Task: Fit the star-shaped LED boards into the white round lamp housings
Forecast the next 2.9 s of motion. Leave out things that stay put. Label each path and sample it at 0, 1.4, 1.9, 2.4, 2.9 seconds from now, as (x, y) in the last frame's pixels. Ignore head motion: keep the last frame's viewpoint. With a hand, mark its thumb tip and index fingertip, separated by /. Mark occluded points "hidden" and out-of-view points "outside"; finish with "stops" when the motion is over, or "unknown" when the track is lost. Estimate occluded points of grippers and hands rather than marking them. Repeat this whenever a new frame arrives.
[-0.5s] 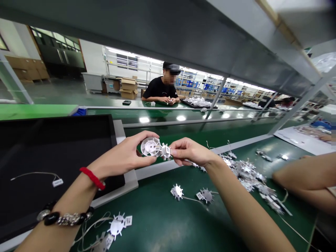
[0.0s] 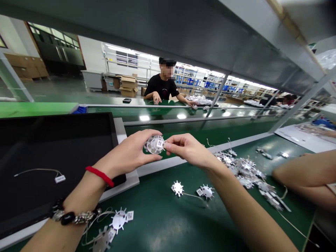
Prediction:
star-shaped LED board: (156, 145) (159, 145) (157, 144) (154, 138) (153, 137)
left hand: (162, 156)/(161, 137) (164, 156)/(163, 137) (166, 156)/(166, 139) (161, 144)/(164, 132) (160, 143)/(163, 131)
right hand: (161, 148)/(165, 153) (163, 147)/(173, 153) (164, 142)/(168, 141) (172, 137)/(162, 137) (176, 138)/(164, 140)

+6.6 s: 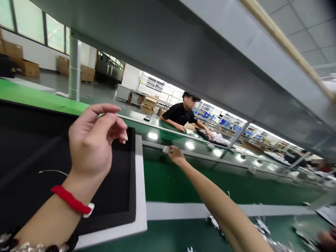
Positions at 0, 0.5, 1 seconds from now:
white round lamp housing: (166, 150) (161, 140) (172, 168)
left hand: (117, 117)/(118, 112) (117, 123)/(118, 122) (151, 131)/(158, 132)
right hand: (167, 152)/(169, 148) (160, 143)/(162, 140) (191, 213)/(187, 198)

